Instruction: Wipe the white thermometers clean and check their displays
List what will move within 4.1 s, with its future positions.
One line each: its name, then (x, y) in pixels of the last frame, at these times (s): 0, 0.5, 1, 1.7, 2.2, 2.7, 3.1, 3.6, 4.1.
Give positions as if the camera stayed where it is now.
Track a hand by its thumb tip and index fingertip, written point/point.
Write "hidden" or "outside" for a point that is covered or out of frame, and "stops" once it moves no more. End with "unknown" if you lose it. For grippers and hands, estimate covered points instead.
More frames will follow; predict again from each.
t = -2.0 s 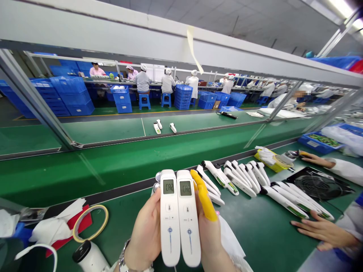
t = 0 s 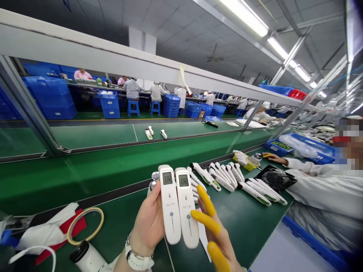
white infrared thermometer: (170, 203) (163, 197) (161, 199) (159, 197) (156, 197) (153, 197) (154, 195) (155, 195) (155, 198)
white infrared thermometer: (187, 206) (179, 197) (175, 197) (170, 194) (167, 194) (163, 191) stops
white cleaning cloth: (203, 236) (203, 236) (201, 248) (173, 243) (173, 237) (172, 236) (175, 229) (171, 235) (175, 230)
left hand: (163, 181)/(181, 178) (157, 177)/(171, 173) (159, 178)/(166, 179) (157, 179)/(162, 180) (153, 178)/(157, 179) (150, 178)/(155, 175) (150, 177)/(157, 177) (151, 177)/(157, 176) (154, 179)/(160, 178)
right hand: (206, 241)/(195, 215) (186, 224)/(184, 205) (202, 240)/(201, 240) (179, 233)/(180, 227) (177, 228)/(175, 224) (176, 221)/(176, 213) (176, 214)/(174, 211) (174, 216)/(174, 214) (177, 218)/(178, 212)

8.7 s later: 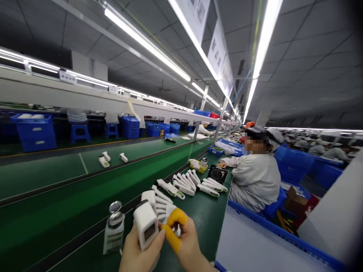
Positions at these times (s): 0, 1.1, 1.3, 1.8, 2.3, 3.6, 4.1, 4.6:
white infrared thermometer: (146, 227) (149, 233) (147, 231) (148, 232) (133, 236) (167, 244) (160, 239) (154, 235)
white infrared thermometer: (150, 202) (152, 205) (150, 205) (155, 205) (145, 227) (183, 242) (163, 219) (180, 228)
white cleaning cloth: (171, 215) (166, 218) (165, 215) (165, 214) (159, 225) (194, 227) (197, 231) (193, 225)
left hand: (165, 226)/(159, 225) (155, 240)/(165, 216) (153, 239)/(162, 210) (159, 237)/(156, 213) (122, 207)/(144, 221) (166, 230)/(150, 221) unknown
right hand: (163, 229)/(167, 233) (161, 232)/(166, 239) (161, 232)/(165, 238) (161, 239)/(157, 236) (158, 218)/(160, 210) (179, 257)/(177, 230) (166, 242)/(159, 209) (191, 221)/(176, 225)

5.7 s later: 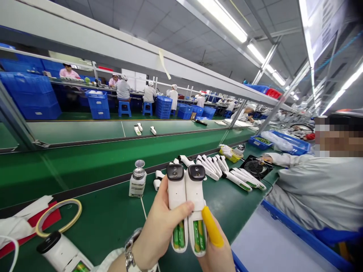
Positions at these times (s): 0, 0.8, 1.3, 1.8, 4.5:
white infrared thermometer: (178, 208) (177, 205) (179, 208) (178, 223) (151, 218)
white infrared thermometer: (196, 209) (195, 212) (196, 217) (197, 224) (167, 204)
white cleaning cloth: hidden (205, 203) (208, 202) (212, 201) (184, 197)
left hand: (191, 195)/(180, 173) (184, 192)/(177, 172) (185, 186)/(175, 173) (191, 202)/(189, 194) (163, 191)/(165, 174)
right hand: (200, 213)/(194, 199) (202, 222)/(197, 207) unknown

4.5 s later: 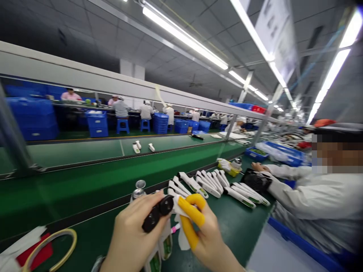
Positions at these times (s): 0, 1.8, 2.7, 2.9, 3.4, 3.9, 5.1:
white infrared thermometer: (151, 246) (144, 262) (146, 256) (147, 252) (149, 268) (162, 261) (165, 238)
white infrared thermometer: (166, 229) (171, 253) (170, 223) (167, 223) (171, 254) (179, 246) (192, 231)
white cleaning cloth: (181, 219) hidden (175, 246) (175, 246) (198, 224) (189, 237) (189, 237)
left hand: (161, 214)/(163, 196) (167, 242)/(171, 213) (168, 236)/(146, 180) (168, 229)/(142, 179) (170, 237)/(139, 176) (178, 215)/(159, 178) (158, 193)/(173, 208)

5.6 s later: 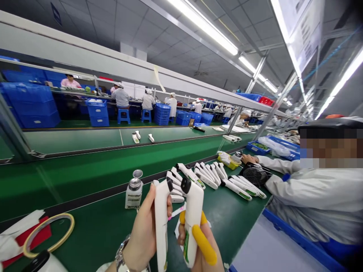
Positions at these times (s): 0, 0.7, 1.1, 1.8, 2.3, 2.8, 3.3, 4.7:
white infrared thermometer: (162, 223) (167, 224) (166, 227) (164, 227) (162, 222) (161, 213) (167, 225) (168, 231)
white infrared thermometer: (192, 219) (207, 217) (212, 216) (210, 217) (207, 215) (199, 221) (200, 227) (195, 233)
left hand: (156, 184)/(167, 194) (161, 188)/(170, 186) (161, 189)/(176, 200) (161, 189)/(174, 198) (159, 186)/(171, 197) (154, 188)/(164, 193) (176, 200)/(165, 187) (167, 192)/(161, 184)
right hand: (195, 221)/(186, 211) (211, 215)/(202, 209) (214, 212)/(205, 206) (212, 214)/(205, 208) (207, 212)/(202, 206) (195, 216)/(195, 203) (214, 226)/(196, 208) (209, 220)/(198, 209)

